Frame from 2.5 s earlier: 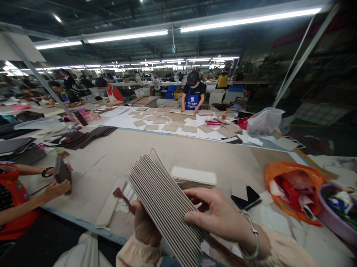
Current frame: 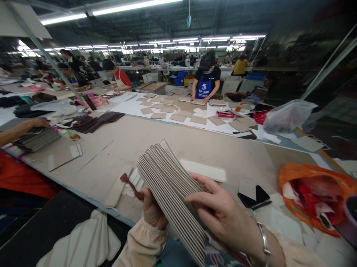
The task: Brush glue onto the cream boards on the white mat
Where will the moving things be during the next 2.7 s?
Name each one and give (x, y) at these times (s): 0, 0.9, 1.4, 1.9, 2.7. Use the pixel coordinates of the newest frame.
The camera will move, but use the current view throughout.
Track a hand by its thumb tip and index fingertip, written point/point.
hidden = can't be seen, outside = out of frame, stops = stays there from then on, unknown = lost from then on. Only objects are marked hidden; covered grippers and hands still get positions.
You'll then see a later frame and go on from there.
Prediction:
right hand: (202, 206)/(186, 202) (191, 224)/(186, 205) (191, 224)/(185, 206) (191, 224)/(184, 207) (192, 217)/(184, 202)

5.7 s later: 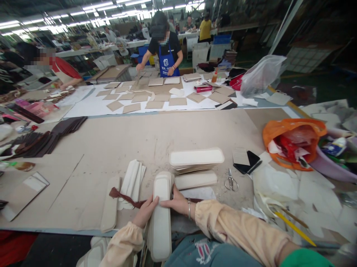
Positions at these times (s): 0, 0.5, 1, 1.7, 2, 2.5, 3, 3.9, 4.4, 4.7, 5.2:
medium stack of cream boards: (196, 179) (196, 179) (196, 179) (196, 179) (196, 179) (196, 180) (197, 183) (216, 208) (257, 265) outside outside
right hand: (161, 204)/(167, 182) (165, 229)/(173, 224) (159, 218)/(170, 233) (213, 173)/(216, 170) (208, 174)/(212, 171) (208, 176)/(210, 173) (210, 182)/(208, 181) (246, 232)/(233, 209) (254, 249)/(235, 227) (264, 265)/(238, 237) (261, 266)/(234, 250)

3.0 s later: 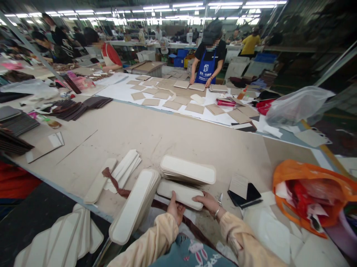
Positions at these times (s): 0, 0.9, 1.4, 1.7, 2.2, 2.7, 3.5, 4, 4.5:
medium stack of cream boards: (180, 194) (178, 228) outside outside outside (156, 266) hidden hidden (181, 207)
thin stack of cream boards: hidden hidden hidden hidden hidden hidden (134, 156) (143, 155) (150, 154)
left hand: (174, 192)/(180, 195) (161, 207)/(174, 205) unknown
right hand: (194, 199)/(193, 197) outside/(200, 239) outside/(183, 258) outside outside outside/(171, 218) unknown

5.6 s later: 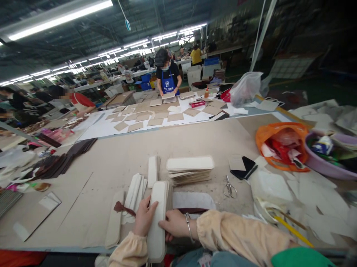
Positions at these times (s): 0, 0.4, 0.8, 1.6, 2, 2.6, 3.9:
uneven stack of cream boards: (190, 166) (190, 166) (190, 166) (190, 166) (190, 166) (192, 166) (199, 172)
left hand: (156, 202)/(154, 197) (152, 209)/(150, 204) (154, 219)/(152, 212) (174, 211)/(181, 205) (185, 190)/(189, 190) (188, 170)/(192, 169) (186, 171)/(192, 165)
right hand: (161, 224)/(162, 231) (164, 223)/(167, 232) (161, 223)/(165, 233) (192, 190)/(192, 194) (199, 162)/(197, 156) (193, 164)/(194, 166) (198, 174)/(185, 161)

